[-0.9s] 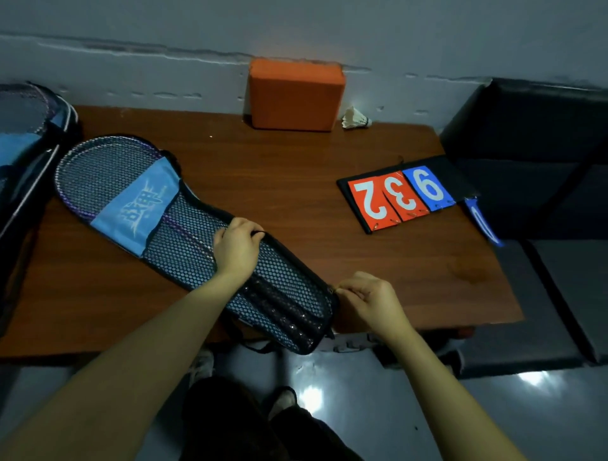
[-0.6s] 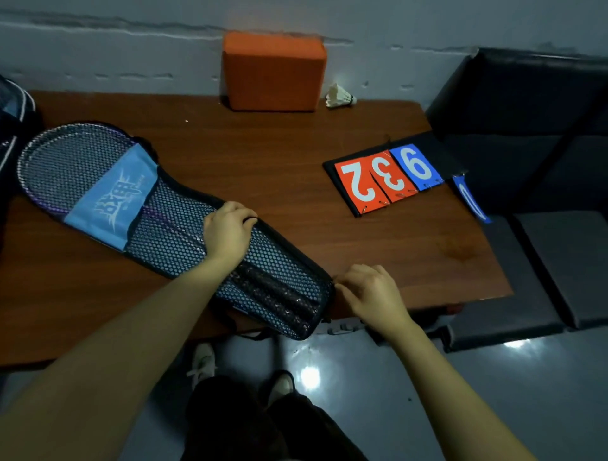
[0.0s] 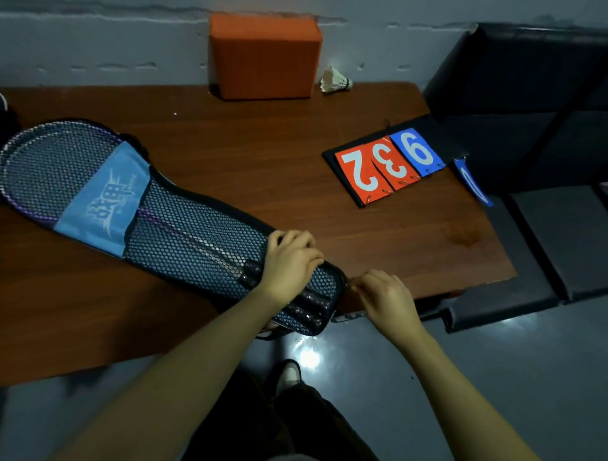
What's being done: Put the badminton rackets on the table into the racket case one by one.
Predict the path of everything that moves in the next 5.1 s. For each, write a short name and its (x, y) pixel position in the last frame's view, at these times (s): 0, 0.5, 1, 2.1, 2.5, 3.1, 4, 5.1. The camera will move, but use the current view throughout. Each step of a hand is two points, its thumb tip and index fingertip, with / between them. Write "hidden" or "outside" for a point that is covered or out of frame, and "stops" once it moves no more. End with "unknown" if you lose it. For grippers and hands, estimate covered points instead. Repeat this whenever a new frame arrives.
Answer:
black mesh racket case with blue band, holding purple rackets: (163, 224) (161, 232) (194, 239) (237, 216) (192, 242) outside outside outside
left hand: (319, 258)/(318, 259) (243, 268)/(194, 249) (231, 266)/(194, 242) (235, 255)/(211, 232) (166, 264)/(159, 242) outside outside outside
right hand: (360, 289)/(358, 291) (281, 252)/(279, 221) (307, 262)/(292, 237) (290, 235)/(281, 210) (231, 242)/(225, 216) outside outside outside

